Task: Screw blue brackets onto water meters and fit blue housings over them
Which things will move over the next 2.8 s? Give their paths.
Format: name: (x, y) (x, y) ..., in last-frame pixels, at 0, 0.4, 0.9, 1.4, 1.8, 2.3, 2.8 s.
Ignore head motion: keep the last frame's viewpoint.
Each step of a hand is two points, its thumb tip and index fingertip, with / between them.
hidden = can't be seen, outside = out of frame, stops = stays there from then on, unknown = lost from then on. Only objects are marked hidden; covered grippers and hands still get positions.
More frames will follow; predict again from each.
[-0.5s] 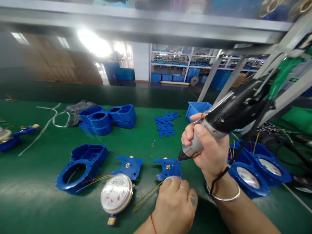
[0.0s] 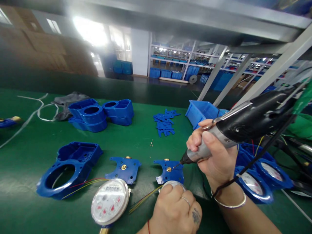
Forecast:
black and silver electric screwdriver: (235, 127) (229, 127) (222, 128) (219, 129) (218, 129) (220, 130) hidden
left hand: (195, 197)/(193, 212) (197, 201)/(194, 214) (197, 200)/(194, 212) (198, 201)/(195, 213) (197, 200)/(194, 213) (197, 202)/(195, 212) (185, 200)/(179, 215)
right hand: (203, 133)/(203, 127) (196, 135)/(198, 129) (191, 136)/(193, 122) (184, 138)/(190, 127) (186, 137)/(193, 128) (184, 139)/(191, 136) (299, 165)/(267, 120)

